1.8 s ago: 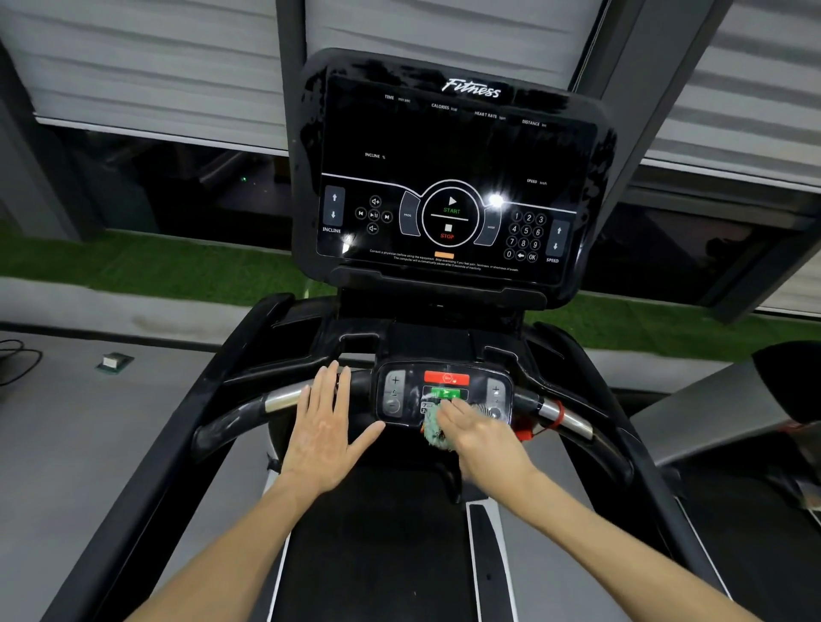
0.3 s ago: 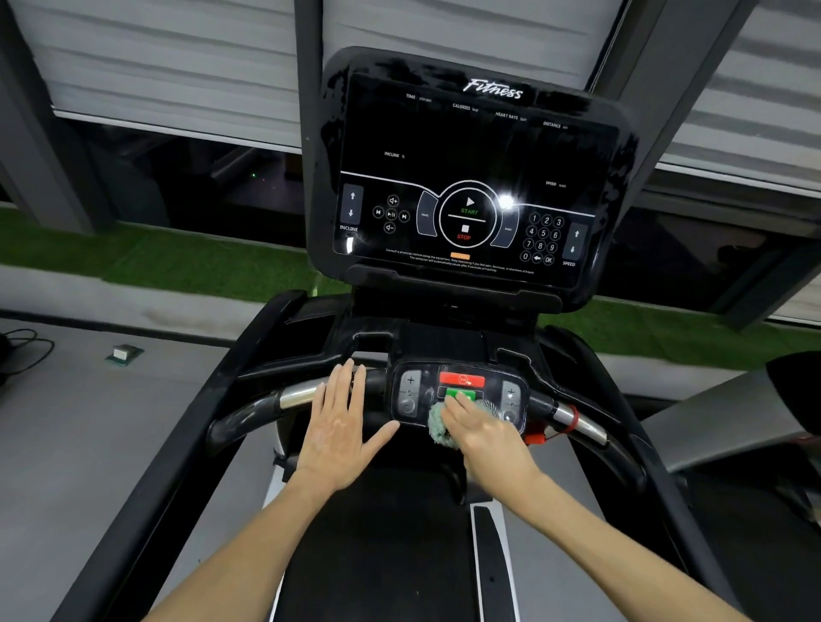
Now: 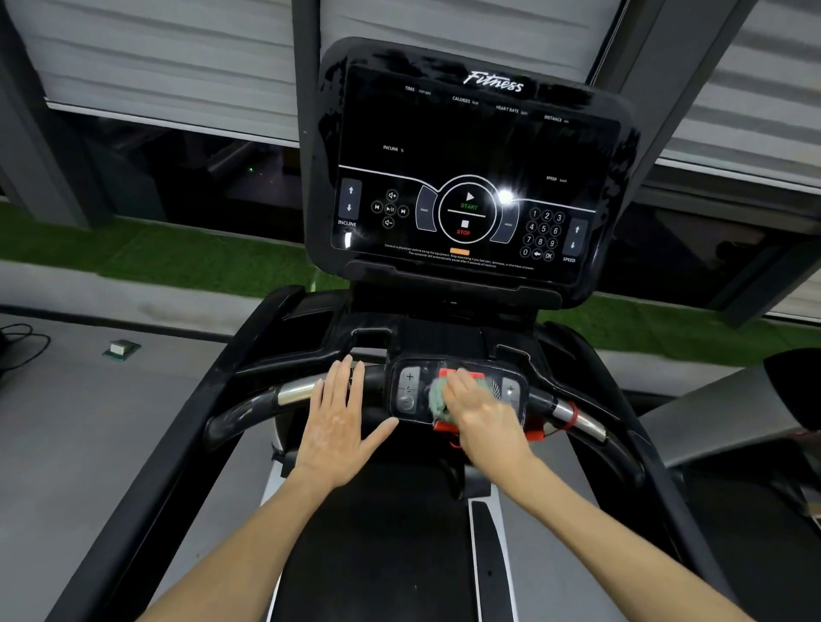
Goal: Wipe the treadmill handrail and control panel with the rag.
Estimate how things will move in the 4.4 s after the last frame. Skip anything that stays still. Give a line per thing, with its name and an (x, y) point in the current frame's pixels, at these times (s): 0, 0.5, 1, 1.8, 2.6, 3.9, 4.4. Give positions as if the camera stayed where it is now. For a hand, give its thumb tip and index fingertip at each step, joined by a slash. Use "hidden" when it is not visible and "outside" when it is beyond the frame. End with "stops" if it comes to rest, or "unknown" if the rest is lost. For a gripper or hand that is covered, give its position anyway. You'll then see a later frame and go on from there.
green cleaning rag: (441, 399) (430, 404) (416, 418) (401, 377) (402, 378) (390, 419) (500, 435)
left hand: (393, 412)/(356, 365) (393, 412)/(355, 366) (393, 413)/(356, 366) (391, 427)/(357, 363) (390, 424)/(357, 362) (385, 423)/(356, 364) (383, 425)/(356, 363)
right hand: (477, 423)/(452, 391) (470, 446)/(444, 400) (452, 456)/(426, 409) (436, 415)/(412, 372) (442, 406)/(414, 374) (416, 469)/(396, 416) (534, 482)/(507, 428)

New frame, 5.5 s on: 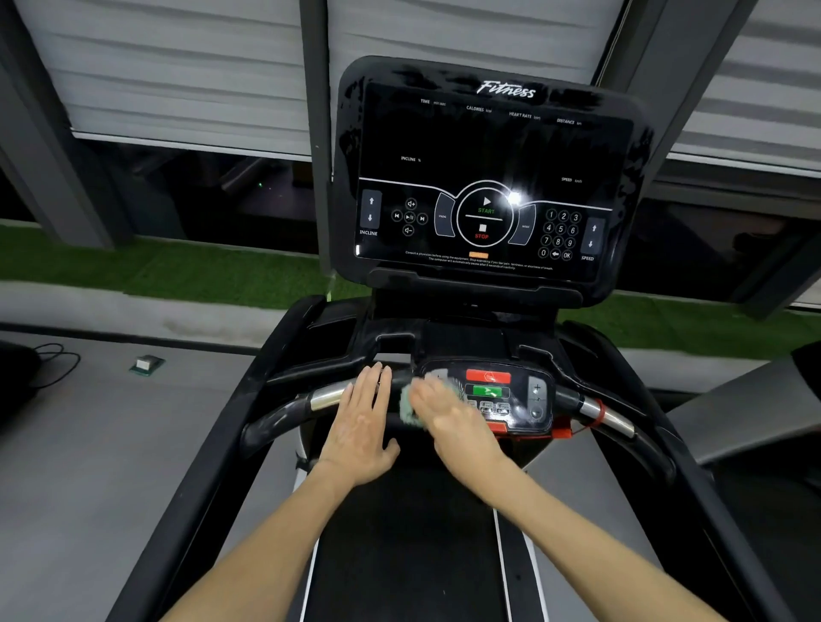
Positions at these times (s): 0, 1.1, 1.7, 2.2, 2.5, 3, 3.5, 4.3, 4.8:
green cleaning rag: (412, 401) (516, 339) (519, 349) (522, 353) (545, 359) (528, 336) (531, 354) (536, 350) (571, 344)
left hand: (394, 437)/(383, 366) (502, 336)/(504, 317) (524, 333)/(517, 342) (515, 321)/(517, 313) (541, 352)/(541, 326) (479, 300)/(496, 318) (530, 319)/(514, 294) (538, 326)/(548, 308) (433, 369)/(424, 335)
right hand: (443, 429)/(415, 393) (527, 324)/(497, 326) (557, 309)/(532, 317) (560, 309)/(550, 299) (553, 307)/(549, 283) (582, 316)/(567, 310) (553, 327)/(531, 303) (531, 343)/(519, 319) (574, 331)/(565, 317)

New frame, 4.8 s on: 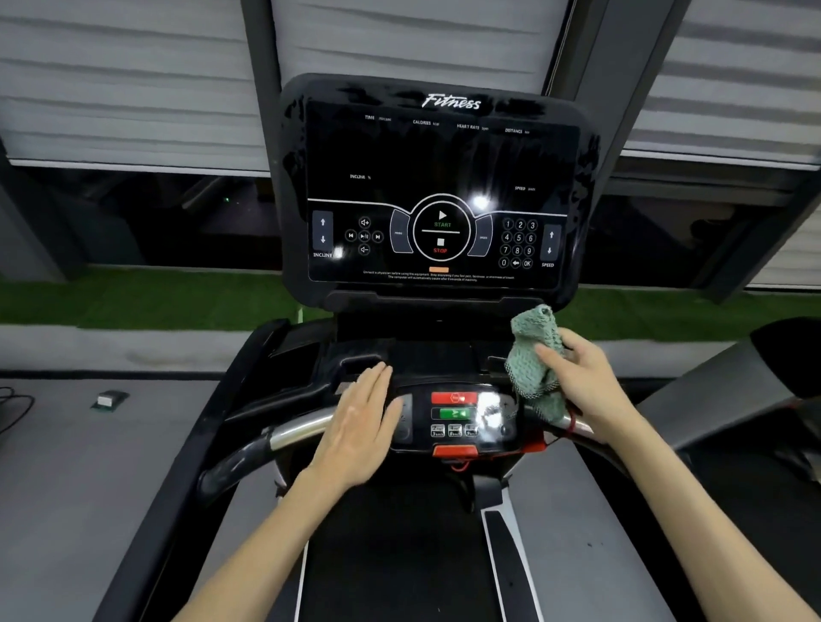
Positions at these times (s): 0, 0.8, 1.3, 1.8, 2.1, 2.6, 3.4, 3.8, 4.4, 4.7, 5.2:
green cleaning rag: (534, 360) (482, 371) (469, 371) (415, 380) (400, 377) (467, 371) (424, 377) (358, 412) (347, 412) (319, 425) (284, 437)
left hand: (395, 397)/(385, 360) (392, 370)/(392, 366) (387, 391)/(384, 383) (340, 272)/(315, 246) (334, 276)/(317, 243) (334, 275)/(315, 242) (335, 277)/(316, 243) (337, 278)/(317, 245) (226, 394)/(211, 369) (216, 439)/(211, 409) (215, 439)/(211, 409)
right hand: (536, 346)/(525, 333) (493, 365)/(474, 360) (481, 378)/(465, 360) (427, 379)/(411, 370) (407, 376)/(390, 373) (476, 374)/(459, 374) (431, 371)/(416, 373) (351, 402)/(347, 388) (338, 406)/(332, 393) (331, 442)/(317, 411) (299, 454)/(280, 428)

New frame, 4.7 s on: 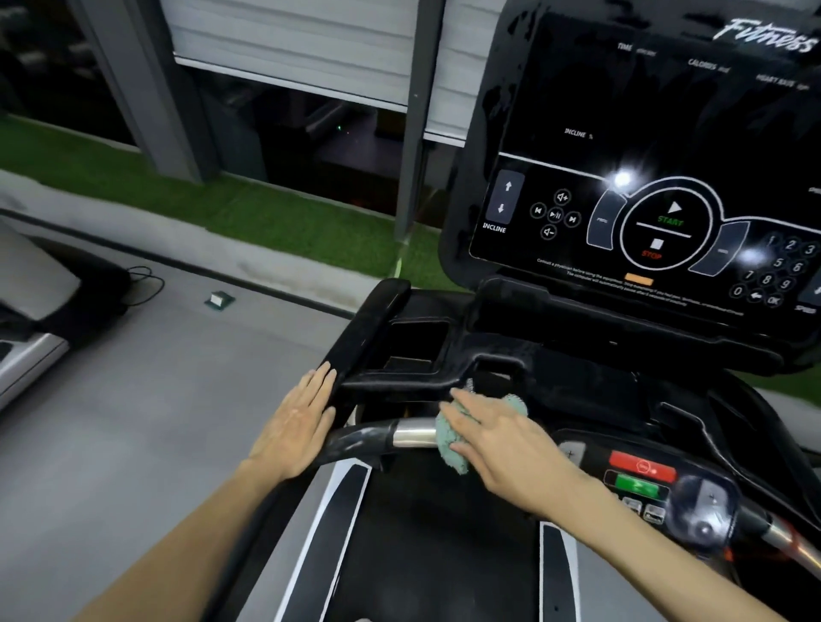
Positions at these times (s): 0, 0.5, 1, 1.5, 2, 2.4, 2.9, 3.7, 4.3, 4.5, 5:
green cleaning rag: (452, 437) (408, 437) (447, 435) (488, 436) (426, 435) (360, 443) (375, 441) (328, 450) (323, 446) (369, 438) (345, 446)
left hand: (333, 409)/(329, 370) (332, 410)/(329, 370) (329, 407)/(329, 369) (330, 407)/(328, 368) (327, 407)/(327, 367) (315, 434)/(312, 390) (320, 485)/(296, 418) stops
right hand: (462, 462)/(451, 419) (421, 461)/(406, 424) (469, 474)/(443, 437) (526, 491)/(492, 436) (447, 476)/(427, 437) (377, 454)/(355, 408) (412, 476)/(387, 431) (362, 470)/(331, 433) (355, 481)/(335, 447) (421, 490)/(388, 441) (384, 477)/(359, 450)

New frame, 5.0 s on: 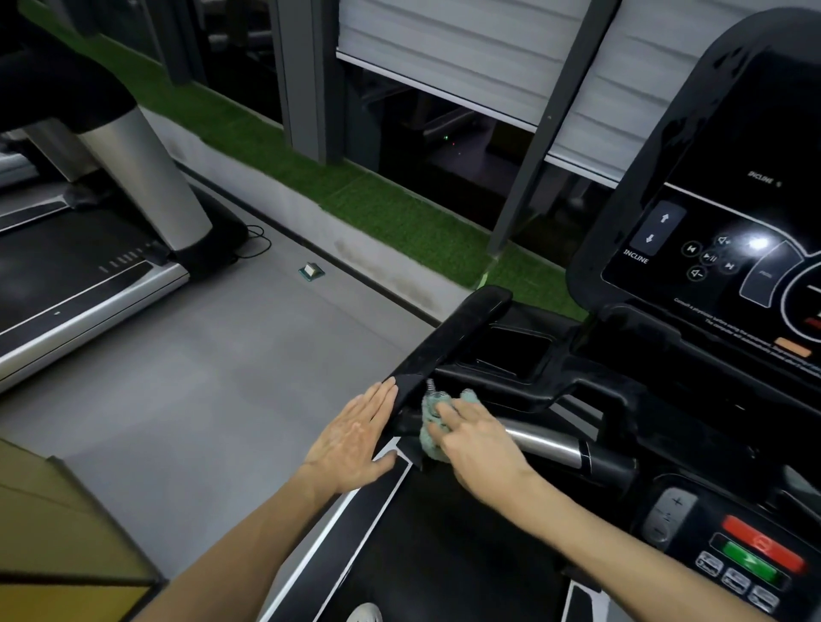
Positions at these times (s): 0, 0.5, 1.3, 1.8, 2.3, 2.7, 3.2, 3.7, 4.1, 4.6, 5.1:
green cleaning rag: (434, 423) (423, 421) (502, 433) (424, 411) (450, 418) (607, 463) (742, 371) outside outside outside outside
left hand: (397, 447)/(393, 382) (396, 448)/(393, 383) (399, 447)/(391, 386) (396, 450)/(391, 385) (398, 451)/(393, 383) (434, 421)/(426, 370) (734, 400)/(718, 350) outside outside outside outside
right hand: (464, 463)/(446, 431) (445, 446)/(428, 420) (509, 435)/(494, 412) (438, 438)/(427, 425) (468, 441)/(453, 419) (629, 470)/(595, 454) (752, 365)/(703, 345) outside outside outside outside

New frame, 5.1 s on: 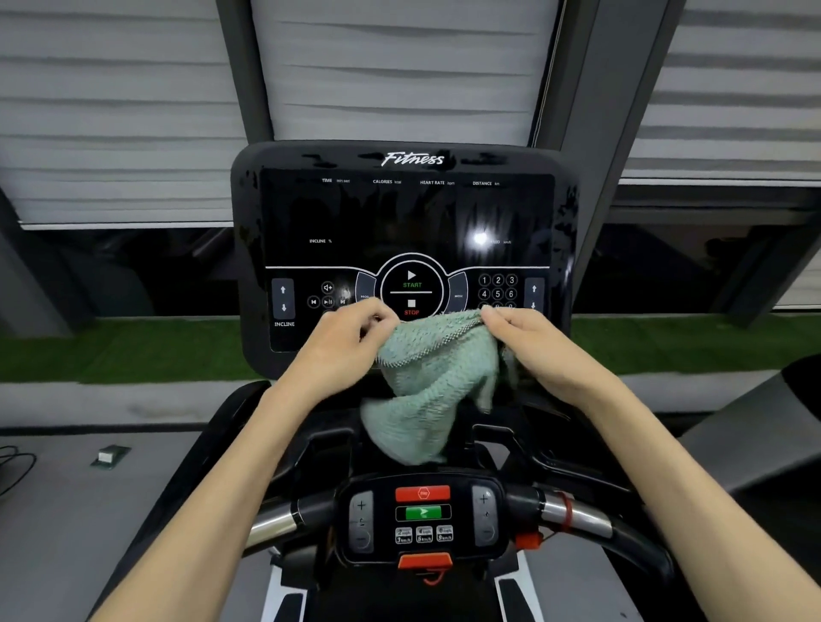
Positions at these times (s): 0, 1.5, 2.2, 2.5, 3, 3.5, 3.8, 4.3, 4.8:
green cleaning rag: (431, 378) (432, 383) (421, 389) (455, 403) (378, 444) (379, 451) (386, 460) (394, 453) (402, 444)
left hand: (389, 321)/(399, 332) (410, 343)/(390, 374) (404, 366)/(422, 360) (388, 415)/(392, 404) (382, 426)/(375, 413) (383, 424)/(379, 406) (382, 427)/(380, 407) unknown
right hand: (477, 308)/(464, 341) (434, 330)/(455, 367) (423, 397)/(417, 385) (455, 399)/(452, 407) (393, 452)/(408, 464) (399, 465)/(403, 486) (407, 461)/(422, 491) unknown

